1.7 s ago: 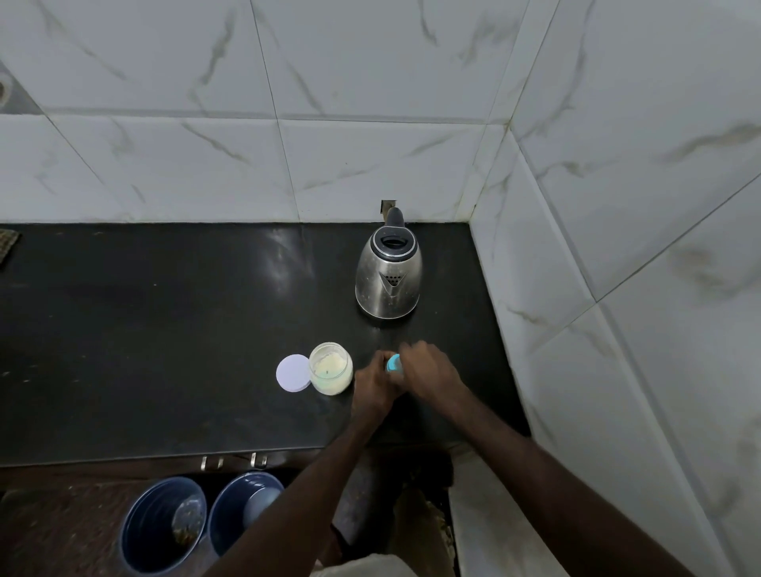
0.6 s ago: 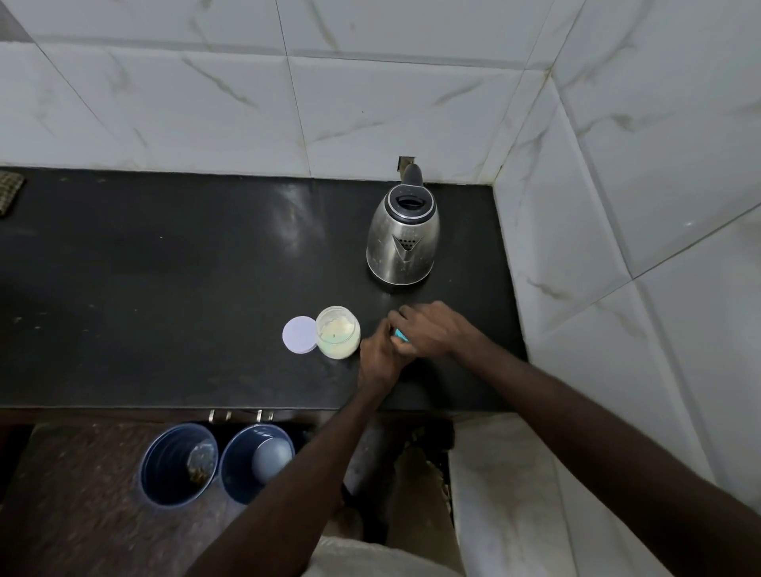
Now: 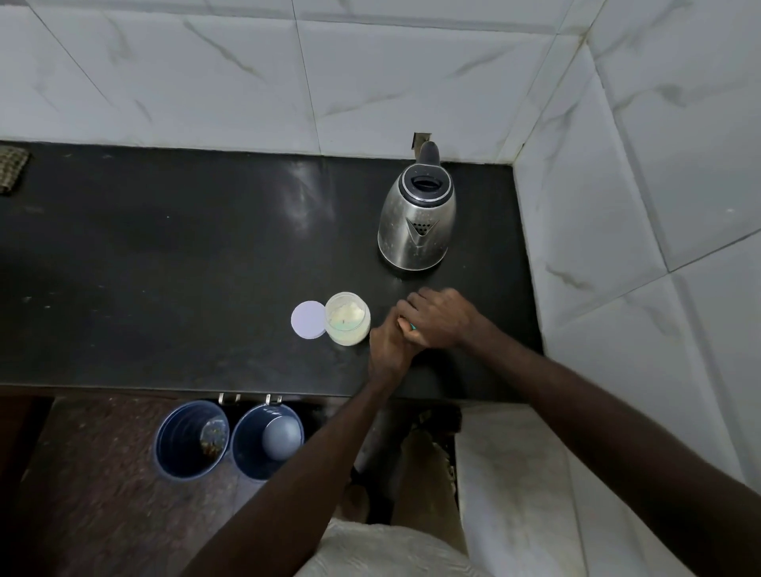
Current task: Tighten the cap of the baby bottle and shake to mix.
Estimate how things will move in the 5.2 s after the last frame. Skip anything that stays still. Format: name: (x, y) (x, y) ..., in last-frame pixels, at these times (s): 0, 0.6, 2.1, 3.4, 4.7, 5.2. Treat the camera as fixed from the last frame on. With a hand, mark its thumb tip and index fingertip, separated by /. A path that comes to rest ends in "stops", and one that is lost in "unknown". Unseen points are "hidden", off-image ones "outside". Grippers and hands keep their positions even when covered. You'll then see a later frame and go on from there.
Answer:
baby bottle with teal collar: (411, 328) (412, 328) (415, 325) (413, 328) (460, 294) (484, 283)
left hand: (424, 328)/(408, 325) (427, 328)/(411, 323) (422, 333)/(414, 318) (414, 364)/(390, 321) (416, 382)/(399, 317) (418, 381)/(397, 316)
right hand: (406, 317)/(415, 312) (409, 299)/(429, 308) (419, 338)/(423, 300) (408, 344)/(419, 303) (453, 302)/(500, 257) (479, 288)/(532, 252)

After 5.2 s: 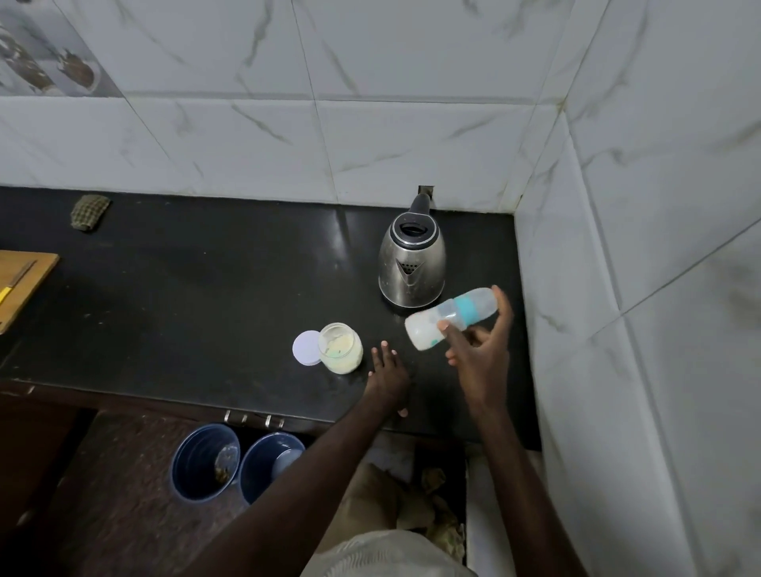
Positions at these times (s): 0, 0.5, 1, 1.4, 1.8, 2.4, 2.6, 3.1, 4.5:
baby bottle with teal collar: (451, 318) (427, 328) (435, 331) (431, 334) (433, 328) (476, 314) (450, 325) (479, 313) (436, 329)
right hand: (445, 322)/(496, 292) (419, 333)/(471, 295) (424, 335)/(478, 296) (421, 336)/(475, 301) (423, 332)/(480, 296) (465, 315)/(528, 301) (440, 327)/(499, 299) (467, 316)/(532, 300) (426, 333)/(483, 298)

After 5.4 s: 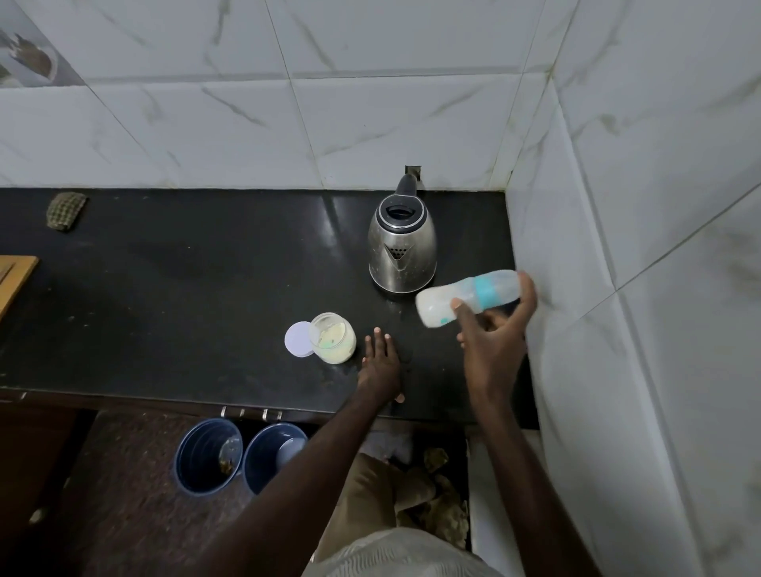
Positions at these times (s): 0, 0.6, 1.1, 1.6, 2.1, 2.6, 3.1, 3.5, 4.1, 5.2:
baby bottle with teal collar: (467, 297) (418, 326) (428, 313) (452, 297) (467, 295) (434, 313) (428, 316) (427, 318) (455, 302) (474, 292)
left hand: (400, 402)/(382, 338) (428, 398)/(401, 340) (398, 402)/(384, 338) (401, 403)/(380, 337) (399, 403)/(381, 337) (397, 403)/(382, 336) (396, 404)/(382, 338) (396, 405)/(386, 337) (397, 404)/(383, 336) (405, 400)/(379, 335)
right hand: (458, 304)/(523, 280) (409, 330)/(463, 288) (417, 320)/(474, 278) (442, 304)/(507, 274) (453, 302)/(522, 278) (423, 320)/(480, 281) (414, 326)/(466, 280) (414, 327)/(466, 283) (442, 312)/(502, 276) (464, 298)/(534, 278)

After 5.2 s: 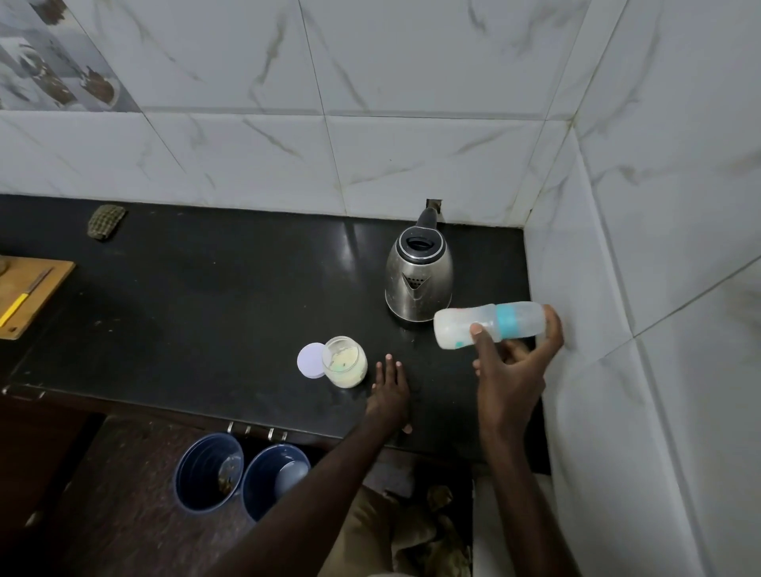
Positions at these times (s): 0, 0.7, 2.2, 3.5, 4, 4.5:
baby bottle with teal collar: (489, 325) (453, 333) (439, 345) (476, 328) (446, 351) (447, 352)
right hand: (478, 330)/(549, 315) (442, 338)/(508, 307) (429, 348)/(486, 312) (461, 337)/(526, 313) (438, 354)/(493, 321) (435, 358)/(488, 320)

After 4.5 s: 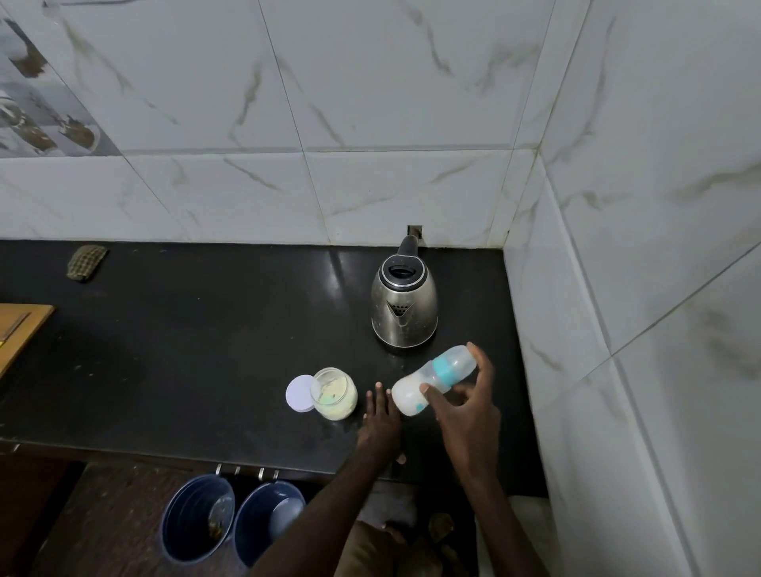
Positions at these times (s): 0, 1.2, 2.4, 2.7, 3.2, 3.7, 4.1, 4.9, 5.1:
baby bottle with teal collar: (434, 379) (438, 381) (462, 357) (444, 369) (453, 364) (470, 356) (467, 359) (461, 357) (437, 384)
right hand: (423, 386)/(472, 345) (429, 389)/(473, 345) (451, 366)/(505, 328) (434, 380)/(480, 338) (446, 371)/(498, 336) (464, 358)/(518, 342) (459, 364)/(515, 341) (451, 365)/(506, 337) (430, 390)/(472, 347)

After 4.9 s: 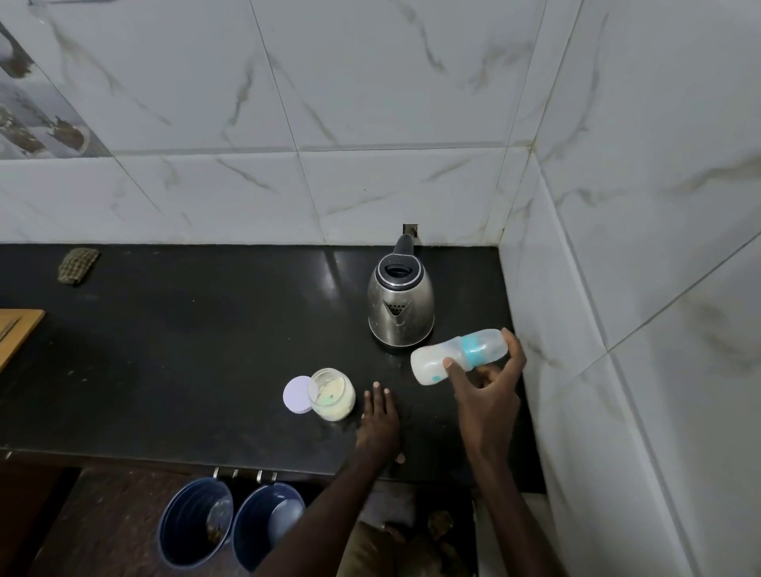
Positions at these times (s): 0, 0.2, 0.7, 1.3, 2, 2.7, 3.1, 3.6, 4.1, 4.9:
baby bottle with teal collar: (458, 356) (434, 383) (446, 371) (448, 379) (471, 369) (473, 361) (475, 362) (447, 377) (436, 377) (437, 381)
right hand: (448, 363)/(502, 334) (428, 389)/(468, 346) (441, 375)/(487, 341) (442, 382)/(490, 352) (462, 372)/(515, 351) (466, 366)/(523, 346) (468, 366)/(523, 346) (441, 380)/(492, 350) (430, 379)/(479, 345) (432, 381)/(475, 346)

